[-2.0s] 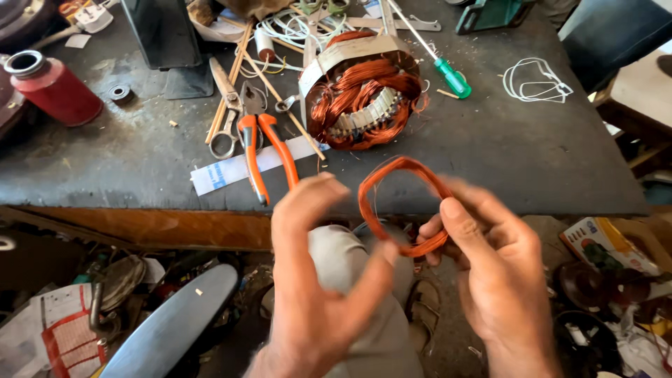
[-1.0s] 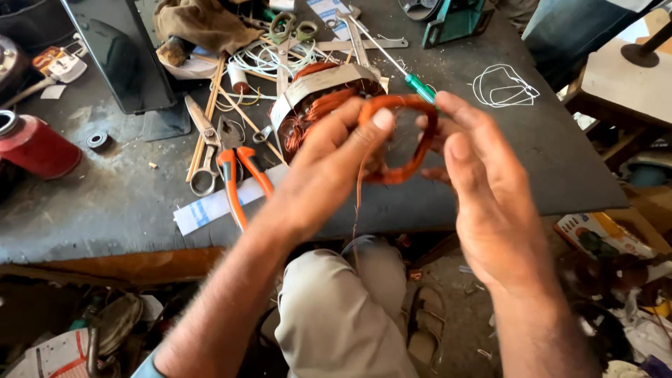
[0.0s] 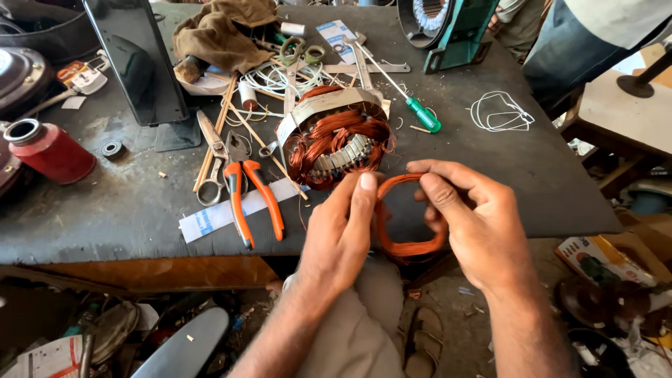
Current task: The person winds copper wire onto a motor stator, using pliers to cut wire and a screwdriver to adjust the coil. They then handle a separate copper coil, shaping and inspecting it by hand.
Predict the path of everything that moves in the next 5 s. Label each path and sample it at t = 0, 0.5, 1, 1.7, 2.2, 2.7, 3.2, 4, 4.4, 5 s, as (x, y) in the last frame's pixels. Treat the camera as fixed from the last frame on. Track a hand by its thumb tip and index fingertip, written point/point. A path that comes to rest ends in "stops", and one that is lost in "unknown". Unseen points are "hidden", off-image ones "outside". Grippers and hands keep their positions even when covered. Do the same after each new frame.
copper wire coil loop: (412, 215) (427, 222) (381, 202) (376, 226) (368, 212) (374, 219) (390, 224) (434, 213) (462, 246) (439, 233)
left hand: (369, 180)/(379, 202) (386, 206)/(395, 193) (357, 192)/(362, 208) (348, 193)/(365, 207) (347, 180)/(362, 202) (350, 178)/(364, 206) (379, 195)/(385, 214) (363, 188)/(363, 186) (372, 196)/(379, 201) (438, 275)/(426, 233)
right hand: (428, 180)/(415, 169) (431, 189)/(419, 184) (399, 189)/(390, 181) (409, 197)/(391, 184) (414, 206)/(411, 184) (455, 147)/(467, 121) (410, 226)/(417, 184) (467, 222)/(454, 210) (477, 243)/(474, 235) (440, 263)/(427, 231)

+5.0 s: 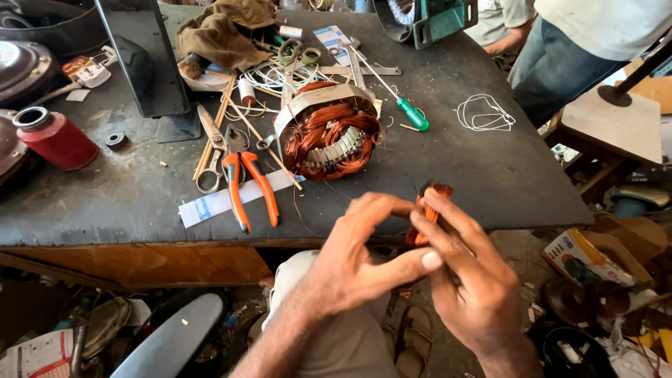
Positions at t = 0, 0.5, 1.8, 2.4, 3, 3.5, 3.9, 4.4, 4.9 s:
copper wire coil loop: (428, 215) (426, 222) (409, 212) (394, 203) (403, 214) (382, 212) (343, 222) (362, 220) (402, 246)
left hand: (427, 251)/(417, 216) (404, 219)/(419, 231) (380, 199)/(411, 215) (368, 190)/(399, 203) (361, 187)/(388, 211) (372, 231)/(372, 211) (330, 254)/(333, 248) (247, 278)/(234, 238) (276, 273)/(280, 250)
right hand: (430, 245)/(418, 213) (452, 235)/(456, 217) (442, 273)/(441, 267) (365, 292)/(371, 279) (422, 205)/(419, 174) (405, 184)/(383, 167) (334, 179)/(316, 179) (382, 178)/(362, 175) (438, 203)/(413, 194)

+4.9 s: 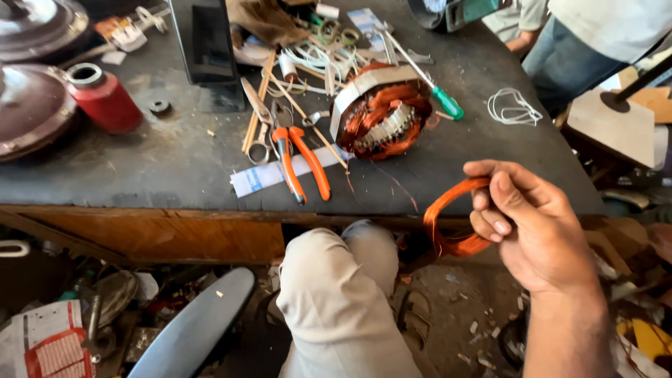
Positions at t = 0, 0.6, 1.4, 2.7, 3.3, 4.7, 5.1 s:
copper wire coil loop: (462, 217) (503, 219) (464, 244) (420, 192) (418, 193) (478, 194) (494, 175)
left hand: (381, 228)/(381, 208) (450, 208)/(444, 191) (455, 213)/(451, 194) (402, 166)/(409, 177) (401, 168)/(408, 183) (441, 205)/(442, 193) (471, 223)/(455, 221)
right hand: (503, 177)/(473, 170) (522, 180)/(522, 182) (490, 225)/(476, 226) (488, 225)/(470, 202) (517, 263)/(501, 237) (501, 195)/(486, 180) (517, 185)/(506, 168)

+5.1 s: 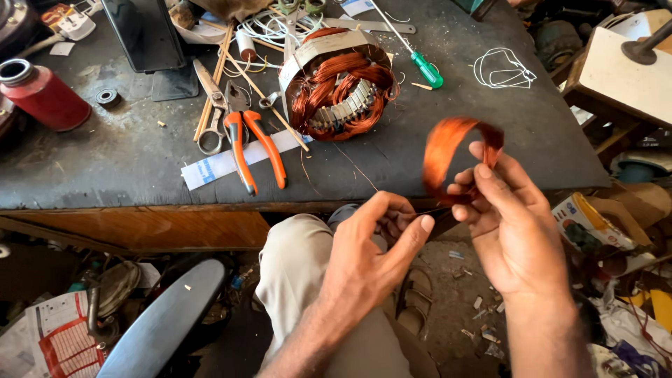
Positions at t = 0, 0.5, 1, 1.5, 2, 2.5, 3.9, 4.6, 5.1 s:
copper wire coil loop: (463, 162) (445, 166) (420, 203) (413, 197) (424, 210) (409, 204) (427, 222) (461, 179) (460, 185)
left hand: (426, 222)/(413, 218) (429, 232)/(421, 214) (427, 185)/(415, 179) (395, 149)/(413, 185) (408, 161)/(403, 196) (392, 158)/(370, 190) (428, 196)/(396, 226) (424, 198)/(416, 147) (449, 238)/(449, 200)
right hand: (488, 173)/(477, 152) (486, 175)/(466, 155) (467, 188)/(444, 164) (462, 182)/(450, 157) (465, 184)/(440, 171) (480, 186)/(442, 179) (598, 207)/(625, 169) (499, 174)/(472, 167) (497, 174)/(472, 169)

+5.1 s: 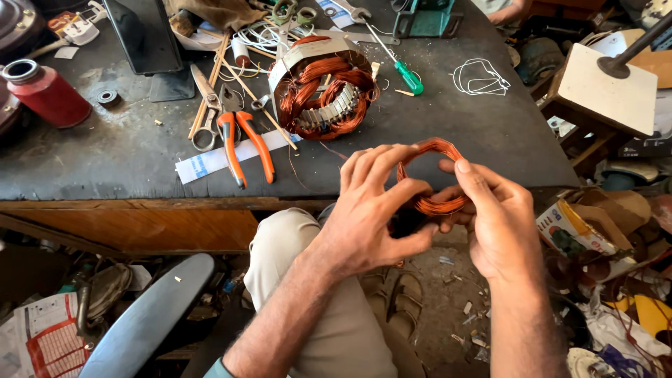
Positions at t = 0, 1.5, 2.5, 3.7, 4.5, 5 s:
copper wire coil loop: (434, 177) (386, 194) (328, 130) (359, 141) (351, 142) (353, 159)
left hand: (422, 225)/(422, 189) (373, 155)/(382, 184) (313, 95)/(329, 117) (338, 122)/(355, 128) (329, 126)/(335, 154) (338, 134)/(337, 162)
right hand: (466, 167)/(446, 165) (397, 150)/(377, 150) (376, 166)/(398, 127) (354, 203)/(376, 165) (346, 197)/(367, 166) (409, 125)/(425, 112)

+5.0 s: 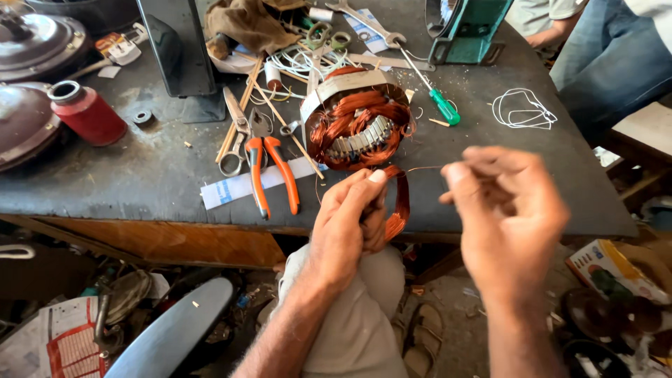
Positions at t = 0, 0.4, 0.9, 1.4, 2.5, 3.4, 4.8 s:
copper wire coil loop: (388, 203) (382, 203) (424, 214) (450, 232) (437, 242) (456, 243) (497, 172)
left hand: (374, 177)/(371, 204) (366, 172)/(365, 202) (410, 199)/(410, 223) (400, 184)/(400, 178) (422, 242)/(426, 207) (438, 235)/(426, 179) (433, 215)/(423, 204)
right hand: (452, 171)/(471, 158) (458, 174)/(474, 160) (423, 240)/(435, 187) (482, 227)/(481, 208) (457, 248)/(453, 228) (499, 250)/(508, 182) (525, 203)/(519, 186)

